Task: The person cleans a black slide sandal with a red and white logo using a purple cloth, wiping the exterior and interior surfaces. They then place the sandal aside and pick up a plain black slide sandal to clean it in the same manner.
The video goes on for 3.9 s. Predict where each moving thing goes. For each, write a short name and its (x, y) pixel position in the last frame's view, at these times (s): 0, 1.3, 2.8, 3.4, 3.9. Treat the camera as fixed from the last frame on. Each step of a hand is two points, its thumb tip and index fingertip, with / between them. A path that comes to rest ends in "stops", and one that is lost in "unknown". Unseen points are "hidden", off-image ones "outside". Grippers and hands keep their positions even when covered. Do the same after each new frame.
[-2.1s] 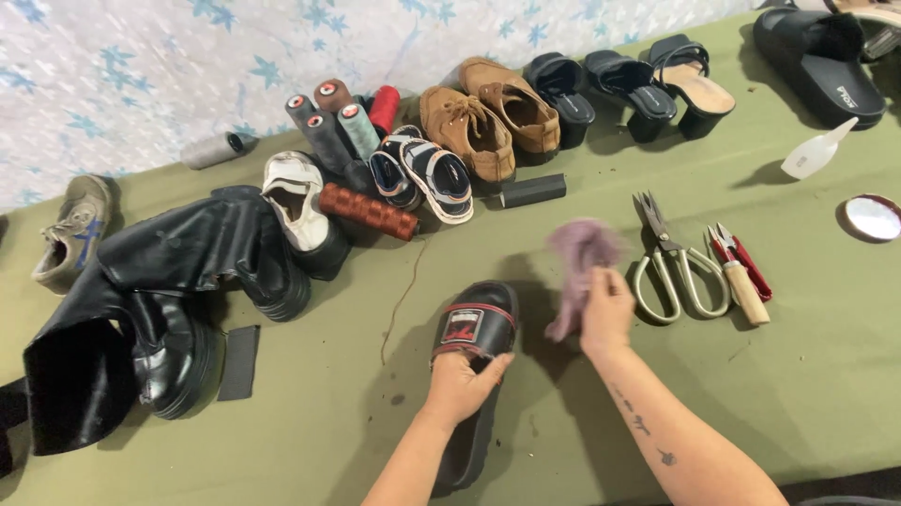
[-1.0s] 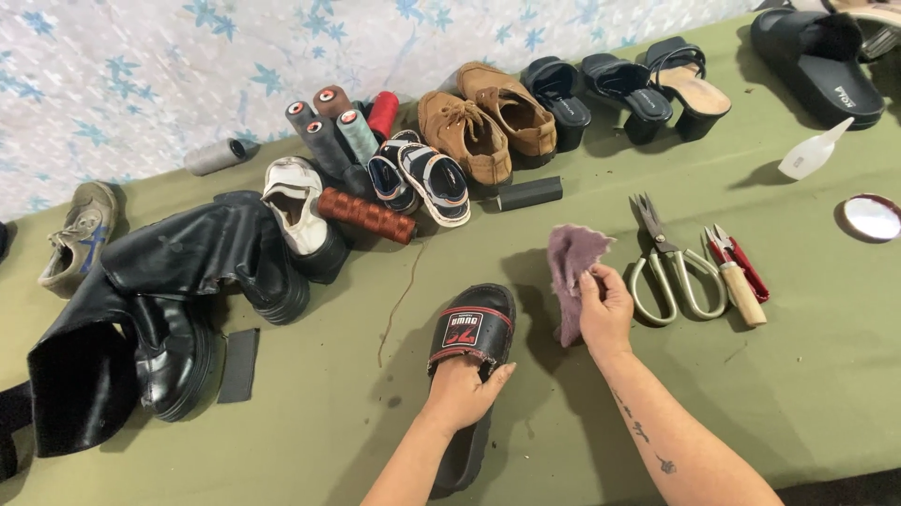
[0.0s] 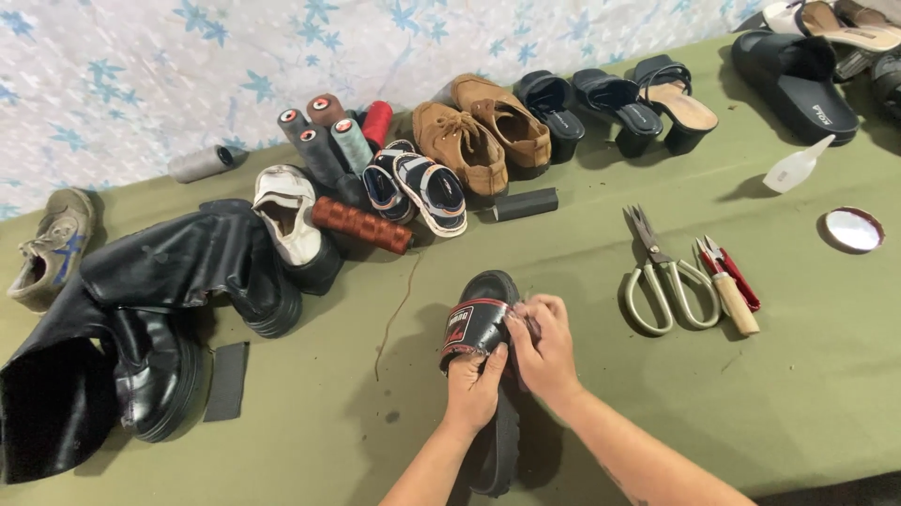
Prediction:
black slide sandal with red and white logo: (487, 377) (496, 363) (547, 250) (769, 40) (752, 84)
purple cloth: (524, 323) (562, 401) (564, 364) stops
left hand: (503, 348)/(514, 339) (541, 502)/(501, 426) (553, 465)/(542, 426) (552, 451)/(540, 427) (531, 419)/(542, 419)
right hand: (514, 320)/(516, 320) (529, 383)/(528, 345) (635, 303)/(630, 263) (807, 40)/(842, 25) (798, 84)/(785, 91)

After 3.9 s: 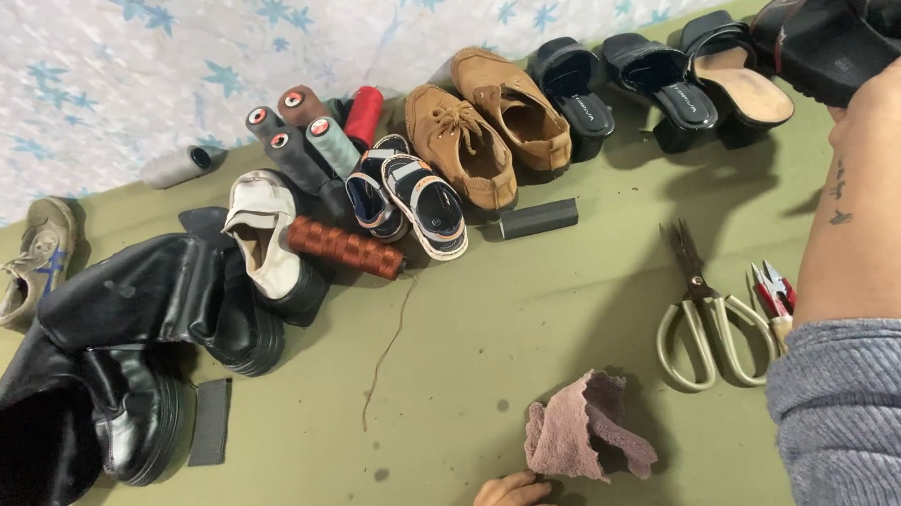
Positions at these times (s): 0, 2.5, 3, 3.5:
black slide sandal with red and white logo: (831, 48) (771, 81) stops
right hand: outside/(878, 59) (878, 152)/outside (887, 153)/outside (872, 140)/outside

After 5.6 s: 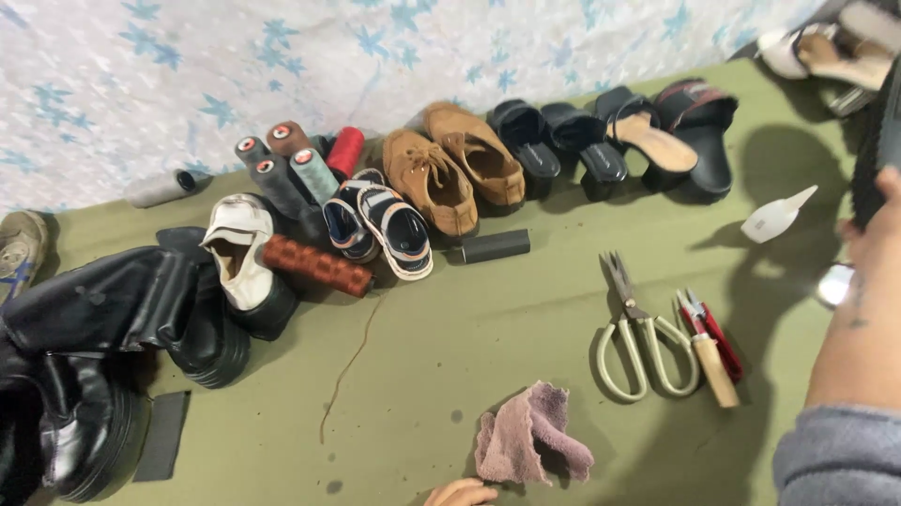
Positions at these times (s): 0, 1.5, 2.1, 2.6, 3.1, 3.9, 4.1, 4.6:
purple cloth: (529, 436) (529, 436) (529, 436) (529, 436) (529, 436) (508, 439) (507, 443) (455, 367)
plain black KOLA slide sandal: (881, 148) (441, 373) (426, 390) (427, 388) (417, 414) (421, 403) (426, 399) (434, 439)
right hand: (877, 176)/(882, 167) (482, 456)/(492, 407) (473, 474)/(475, 435) (473, 472)/(477, 431) outside/(467, 481) (521, 452)/(507, 400) (530, 453)/(502, 402) (463, 364)/(467, 331)

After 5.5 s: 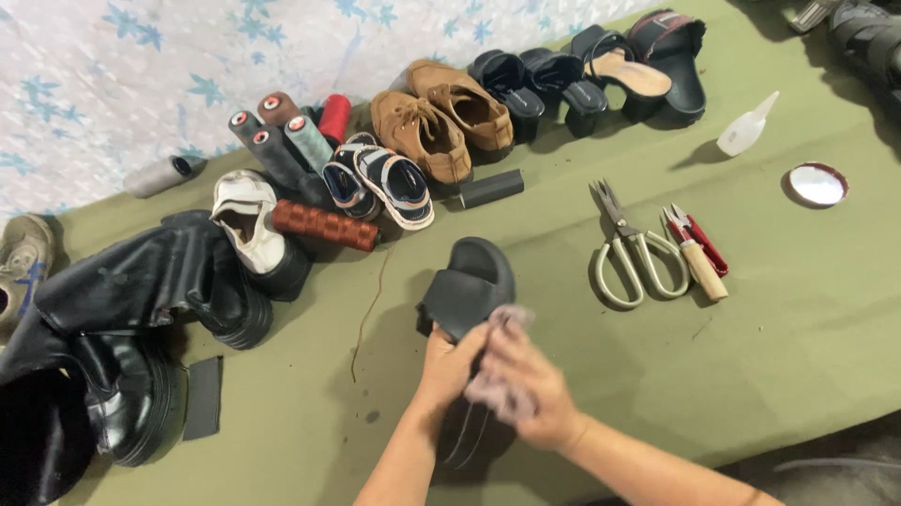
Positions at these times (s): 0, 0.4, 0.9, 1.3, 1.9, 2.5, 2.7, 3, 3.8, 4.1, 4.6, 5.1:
purple cloth: (503, 365) (468, 290) (388, 430) (443, 314) (437, 324) (493, 327) (488, 333) (526, 335) (522, 325) (443, 295) (433, 310) (446, 337)
plain black KOLA slide sandal: (466, 344) (460, 349) (427, 340) (449, 364) (449, 361) (477, 356) (477, 355) (466, 349) (419, 337) (431, 353) (433, 350) (437, 350)
left hand: (486, 327)/(488, 323) (471, 319)/(475, 291) (410, 312)/(417, 300) (486, 359)/(480, 326) (478, 345)/(481, 317) (470, 324)/(478, 325) (483, 301)/(489, 317) (463, 320)/(454, 337) (447, 311)/(460, 301) (445, 286)/(486, 290) (440, 282)/(483, 283) (438, 288)/(482, 297)
right hand: (498, 391)/(488, 356) (482, 294)/(474, 261) (456, 425)/(438, 402) (486, 309)/(479, 277) (487, 366)/(468, 331) (513, 350)/(510, 333) (509, 356)/(510, 338) (549, 355)/(546, 338) (541, 309)/(534, 326) (485, 303)/(473, 278) (474, 332)/(463, 296) (490, 367)/(471, 329)

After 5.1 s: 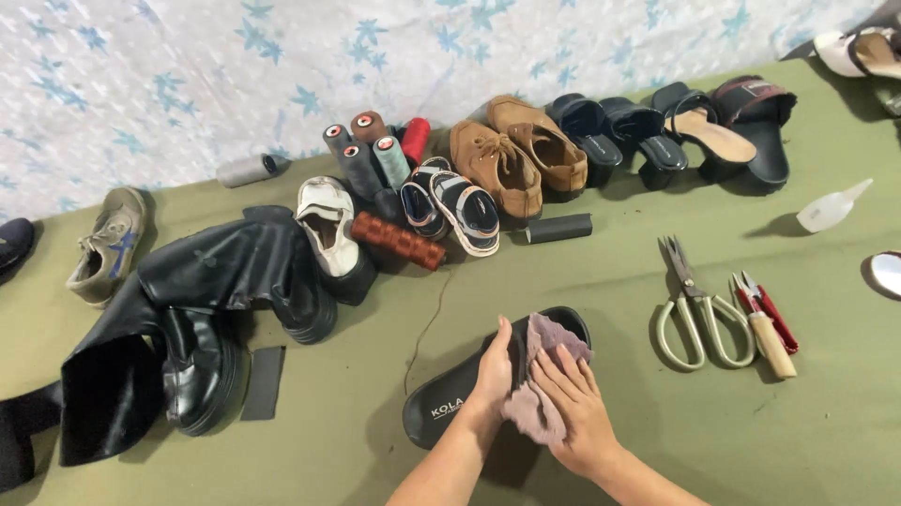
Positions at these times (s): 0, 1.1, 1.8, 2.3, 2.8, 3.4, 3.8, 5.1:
purple cloth: (542, 379) (524, 328) (551, 322) (571, 318) (576, 358) (543, 401) (503, 326) (536, 391)
left hand: (502, 317)/(543, 333) (504, 317)/(544, 325) (492, 324)/(519, 328) (494, 327)/(513, 328) (493, 323)/(525, 329) (505, 324)/(513, 323) (506, 326)/(539, 332) (515, 323)/(564, 335)
right hand: (544, 404)/(531, 363) (540, 337)/(525, 310) (573, 342)/(568, 334) (571, 335)/(574, 317) (580, 383)/(588, 369) (543, 421)/(532, 377) (534, 338)/(509, 301) (532, 399)/(526, 369)

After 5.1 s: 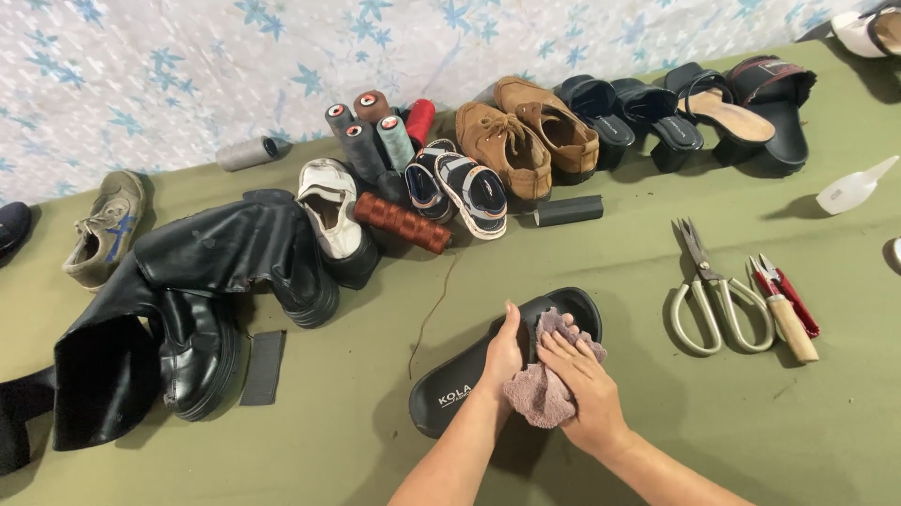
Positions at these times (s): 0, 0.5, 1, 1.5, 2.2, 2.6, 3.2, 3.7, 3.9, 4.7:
purple cloth: (548, 374) (534, 306) (543, 343) (571, 407) (540, 359) (550, 376) (548, 298) (560, 309) (571, 328) (595, 344)
left hand: (527, 302)/(577, 315) (507, 307)/(543, 310) (514, 300)/(549, 306) (518, 298)/(569, 312) (509, 302)/(556, 315) (507, 301)/(565, 315) (522, 303)/(541, 319) (527, 305)/(528, 331) (525, 310)/(526, 334) (473, 387)/(446, 353)
right hand: (543, 381)/(538, 351) (546, 318)/(515, 283) (551, 339)/(538, 311) (563, 420)/(557, 385) (532, 381)/(531, 328) (547, 393)/(537, 353) (553, 304)/(533, 279) (593, 340)/(582, 329) (595, 354)/(593, 355) (590, 348)/(584, 338)

